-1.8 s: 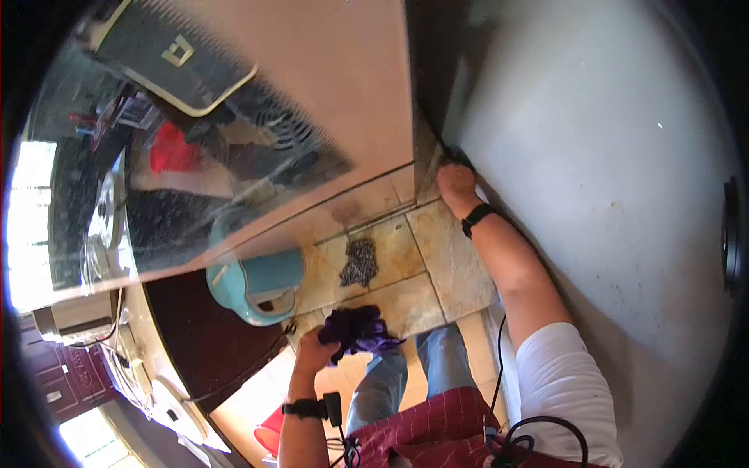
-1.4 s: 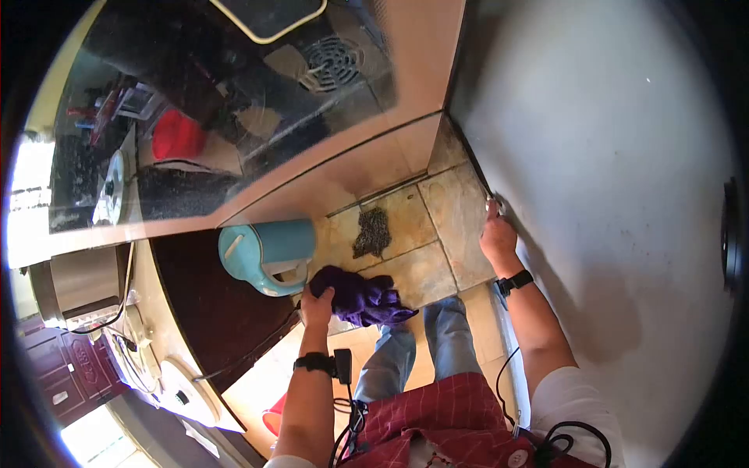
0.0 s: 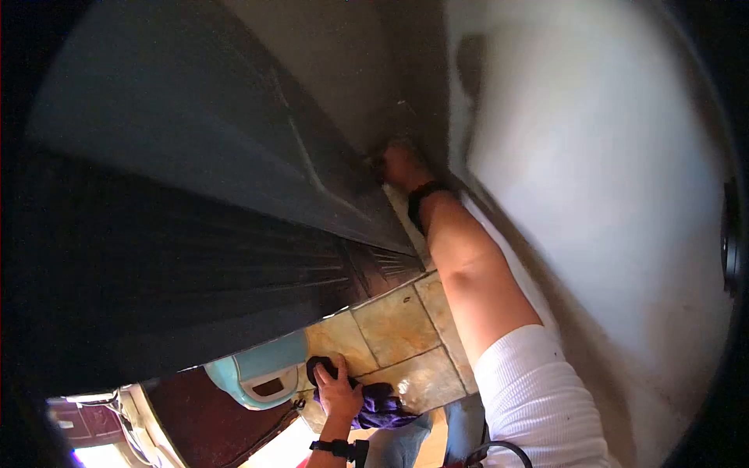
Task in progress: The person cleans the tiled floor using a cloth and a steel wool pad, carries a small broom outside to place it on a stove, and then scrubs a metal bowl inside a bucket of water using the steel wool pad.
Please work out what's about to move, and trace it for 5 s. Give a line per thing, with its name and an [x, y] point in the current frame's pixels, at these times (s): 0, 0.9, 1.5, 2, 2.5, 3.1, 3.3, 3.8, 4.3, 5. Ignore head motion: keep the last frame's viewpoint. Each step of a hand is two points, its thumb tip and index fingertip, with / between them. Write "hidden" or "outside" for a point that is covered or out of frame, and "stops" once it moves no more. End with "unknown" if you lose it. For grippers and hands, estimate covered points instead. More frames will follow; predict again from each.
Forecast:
steel wool pad: [379, 166] [412, 183] [445, 245] [410, 194] [380, 156] [420, 185] [424, 189] [433, 201] [433, 217] [433, 329]
right hand: [385, 160]/[381, 154] [423, 187]/[422, 184] [450, 251]/[449, 229] [416, 203]/[417, 201] [383, 157]/[383, 158] [422, 191]/[422, 188] [404, 167]/[404, 166] [433, 211]/[436, 209] [441, 230]/[442, 219] [432, 342]/[433, 323]

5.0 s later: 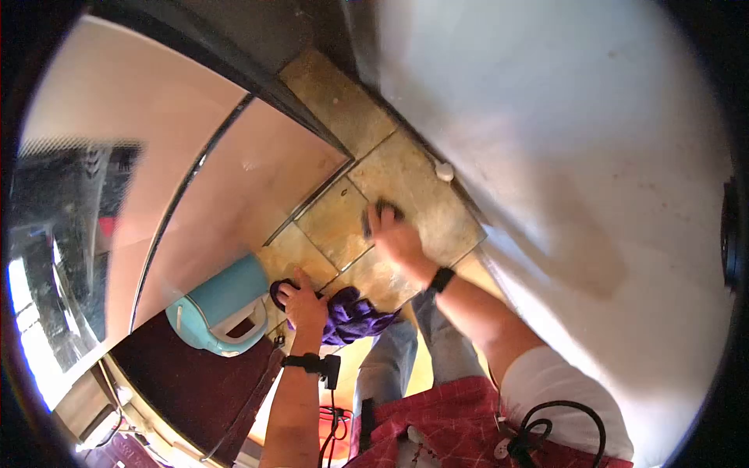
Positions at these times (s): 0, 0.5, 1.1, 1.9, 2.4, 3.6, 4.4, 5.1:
steel wool pad: [379, 215] [323, 210] [298, 230] [376, 135] [378, 144] [471, 238] [440, 235] [444, 258]
right hand: [382, 227]/[377, 208] [329, 217]/[330, 211] [309, 228]/[312, 226] [385, 140]/[392, 140] [384, 147]/[390, 141] [468, 244]/[475, 236] [436, 239]/[444, 239] [446, 257]/[455, 258]

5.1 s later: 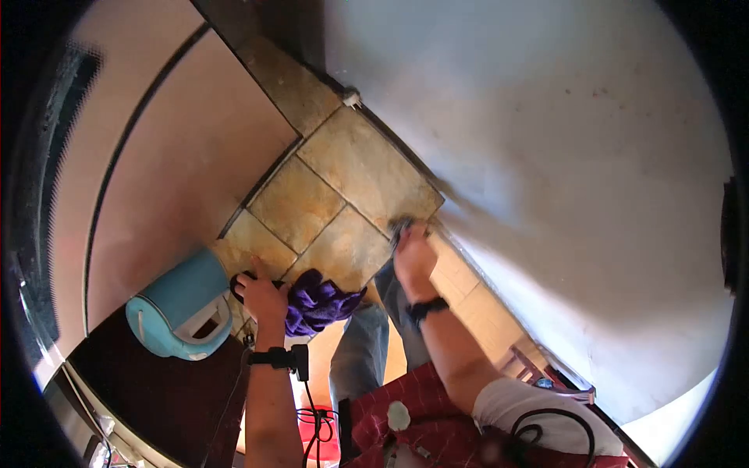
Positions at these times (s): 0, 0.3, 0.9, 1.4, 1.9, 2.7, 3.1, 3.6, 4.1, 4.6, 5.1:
steel wool pad: [404, 228] [413, 168] [320, 243] [270, 216] [290, 181] [396, 218] [346, 297] [288, 385] [274, 439] [279, 445] [287, 425]
purple cloth: [312, 302] [312, 301] [312, 304] [309, 303] [306, 307] [260, 321] [260, 321] hidden hidden hidden hidden
left hand: [283, 290]/[250, 258] [283, 291]/[251, 259] [285, 290]/[250, 258] [283, 290]/[249, 259] [282, 290]/[249, 264] [314, 427]/[311, 424] [381, 451]/[382, 446] outside/[416, 461] [399, 467]/[400, 467] outside/[330, 467] [303, 423]/[311, 420]
right hand: [405, 226]/[415, 226] [412, 169]/[420, 172] [316, 244]/[315, 232] [273, 224]/[269, 212] [295, 187]/[300, 181] [388, 213]/[391, 214] [335, 300]/[343, 298] [284, 389]/[287, 386] [271, 441]/[273, 438] [278, 447]/[275, 443] [284, 407]/[284, 403]

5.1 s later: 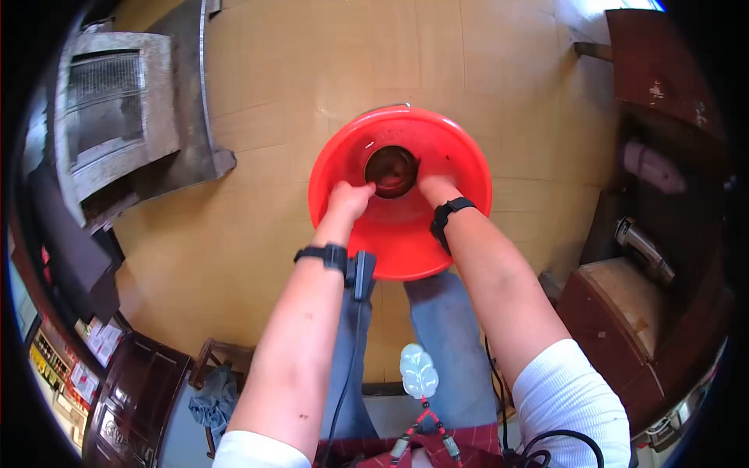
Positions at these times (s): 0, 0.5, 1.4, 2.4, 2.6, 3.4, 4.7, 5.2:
steel wool pad: [448, 231] [409, 188] [382, 194] [400, 218] [390, 212] [393, 210] [398, 201] [404, 217]
metal bowl: [391, 171] [376, 197] [392, 201] [400, 211] [406, 224] [403, 178] [417, 221] [412, 189]
left hand: [372, 186]/[350, 182] [362, 202]/[351, 183] [378, 201]/[375, 188] [382, 218]/[380, 190] [384, 223]/[390, 198] [382, 208]/[367, 167] [389, 235]/[400, 199] [389, 219]/[375, 173]
right hand: [422, 161]/[421, 161] [412, 182]/[416, 180] [390, 197]/[393, 191] [409, 217]/[409, 216] [398, 197]/[398, 185] [396, 199]/[395, 214] [413, 185]/[415, 185] [397, 210]/[391, 227]

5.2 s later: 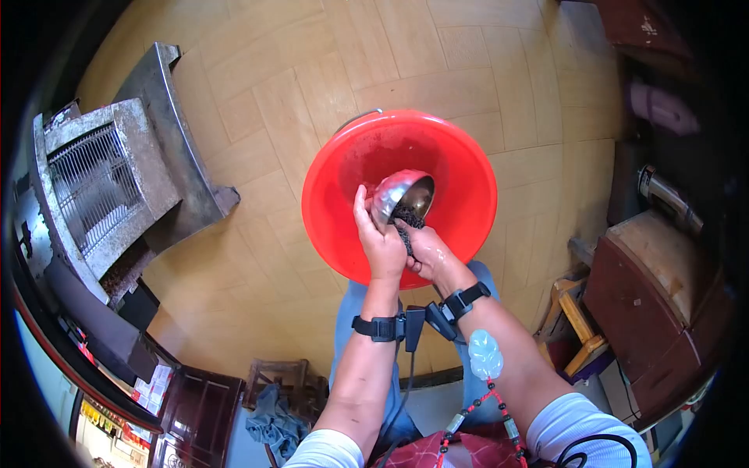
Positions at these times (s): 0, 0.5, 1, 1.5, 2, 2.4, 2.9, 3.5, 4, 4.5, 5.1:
steel wool pad: [407, 225] [395, 224] [408, 234] [395, 233] [403, 234] [399, 202] [415, 203] [404, 192] [402, 194] [399, 190] [389, 185]
metal bowl: [403, 201] [413, 238] [399, 211] [420, 244] [398, 208] [411, 226] [407, 221] [402, 209] [397, 208] stops
left hand: [390, 232]/[366, 188] [399, 236]/[399, 203] [380, 229]/[365, 193] [395, 255]/[405, 220] [378, 228]/[362, 192] [394, 242]/[395, 207] [386, 236]/[384, 199] [388, 230]/[377, 197] [384, 230]/[372, 199] [383, 228]/[371, 197] [381, 234]/[373, 200]
right hand: [398, 219]/[396, 237] [402, 208]/[401, 205] [400, 227]/[404, 240] [404, 218]/[408, 215] [398, 227]/[401, 239] [410, 195]/[411, 190] [415, 209]/[427, 208] [401, 195]/[423, 181] [402, 199]/[421, 188] [399, 189]/[418, 182] [400, 182]/[406, 176]

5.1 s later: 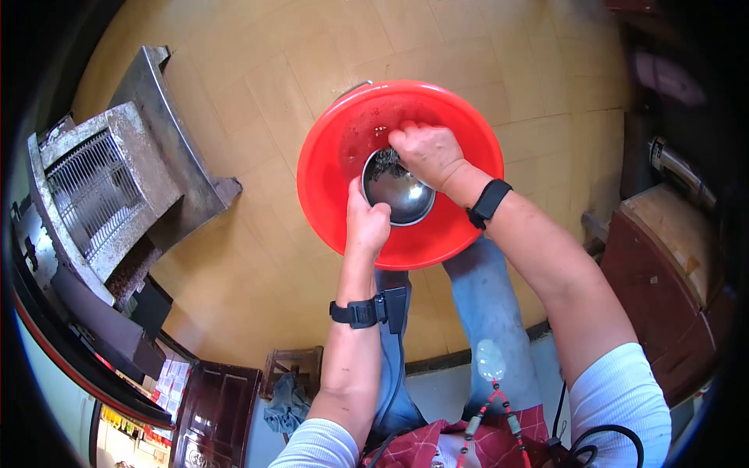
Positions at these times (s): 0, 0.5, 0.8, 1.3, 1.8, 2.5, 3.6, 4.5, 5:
steel wool pad: [389, 160] [402, 176] [383, 161] [399, 168] [389, 204] [384, 207] [397, 143] [394, 168] [387, 196]
metal bowl: [398, 186] [389, 189] [391, 190] [391, 191] [383, 179] [377, 178] [377, 170] [378, 183] [377, 178]
left hand: [383, 212]/[374, 177] [370, 212]/[358, 175] [381, 214]/[372, 179] [374, 211]/[360, 168] [368, 212]/[340, 170] [363, 211]/[332, 167] [375, 201]/[356, 166] [365, 206]/[355, 174] [366, 209]/[345, 168]
right hand: [400, 156]/[406, 149] [408, 182]/[417, 183] [398, 158]/[400, 152] [404, 171]/[413, 161] [382, 203]/[385, 220] [375, 211]/[383, 220] [398, 150]/[411, 141] [400, 171]/[404, 155] [388, 192]/[394, 192]

